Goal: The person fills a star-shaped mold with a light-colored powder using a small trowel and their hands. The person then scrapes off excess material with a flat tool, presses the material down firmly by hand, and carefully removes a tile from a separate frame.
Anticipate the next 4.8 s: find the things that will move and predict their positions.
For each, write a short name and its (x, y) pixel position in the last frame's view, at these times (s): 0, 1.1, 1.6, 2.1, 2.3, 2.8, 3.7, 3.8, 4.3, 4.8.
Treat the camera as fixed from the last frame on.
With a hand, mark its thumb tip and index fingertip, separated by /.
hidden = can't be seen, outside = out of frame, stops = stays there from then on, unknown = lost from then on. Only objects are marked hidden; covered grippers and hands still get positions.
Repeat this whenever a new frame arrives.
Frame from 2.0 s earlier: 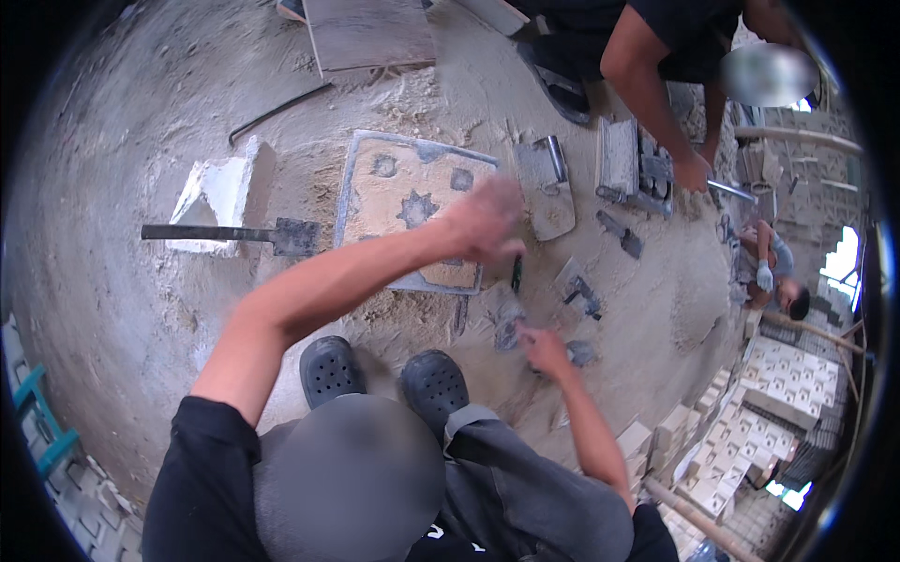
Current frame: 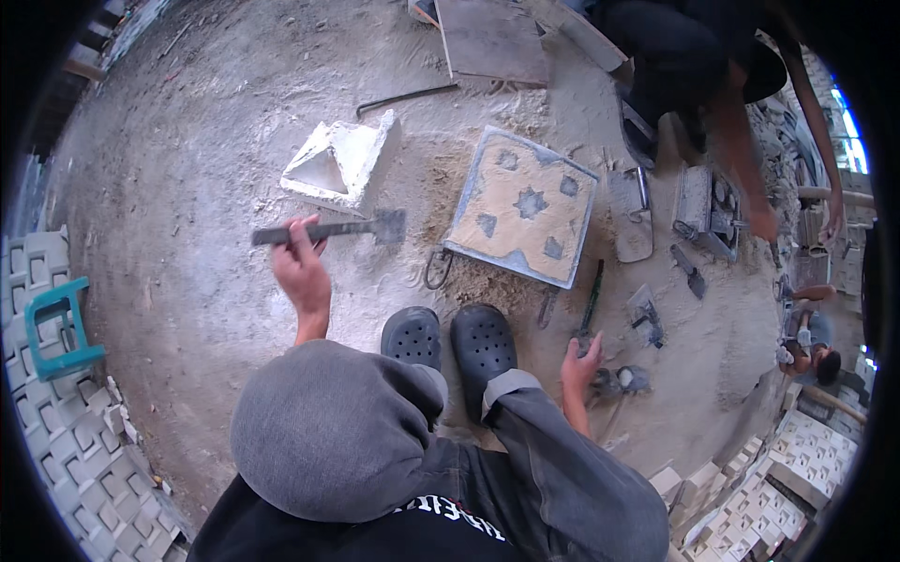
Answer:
long flat metal scraper with wide blade: (335, 229) (426, 166) (441, 172) stops
square board with brown and dusty gray faces: (492, 39) (492, 39) (492, 39) (494, 32) (498, 21) (384, 12) (342, 158) (339, 161) (353, 159) (347, 159)
left hand: (296, 223)/(301, 215) (461, 111)/(444, 121) (473, 61)/(448, 68) (476, 47)/(462, 55) (485, 31)/(470, 41) outside (370, 208)/(339, 179) (313, 183)/(276, 184) (277, 179)/(283, 197) (279, 200)/(294, 214)
right hand: (573, 341)/(602, 331) (564, 340)/(574, 325) (584, 372)/(592, 358) (577, 381)/(588, 365) (577, 380)/(588, 363) (587, 360)/(595, 337) (568, 343)/(577, 322) (564, 344)/(573, 322) (552, 342)/(563, 323) (546, 340)/(555, 320)

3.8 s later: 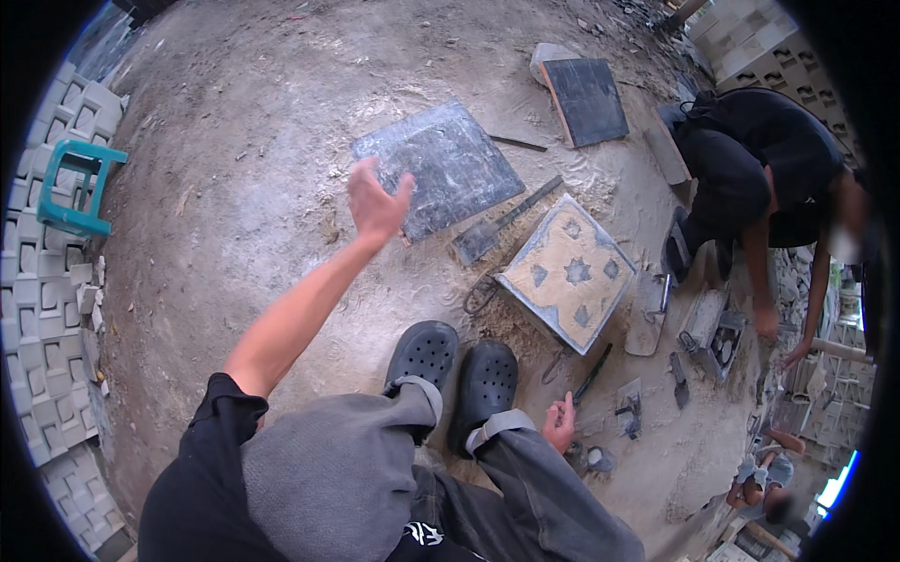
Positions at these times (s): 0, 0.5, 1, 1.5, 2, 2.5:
square board with brown and dusty gray faces: (439, 169) (442, 173) (440, 170) (435, 172) (476, 171) (476, 171)
left hand: (408, 175)/(373, 160) (369, 156)/(363, 175) (365, 176)/(368, 195) (359, 175)/(343, 193) (514, 231)/(513, 211) (496, 318)/(478, 261)
right hand: (555, 407)/(569, 391) (543, 404)/(558, 390) (541, 398)/(553, 385) (534, 398)/(544, 385) (588, 379)/(587, 374) (554, 351)/(556, 344)

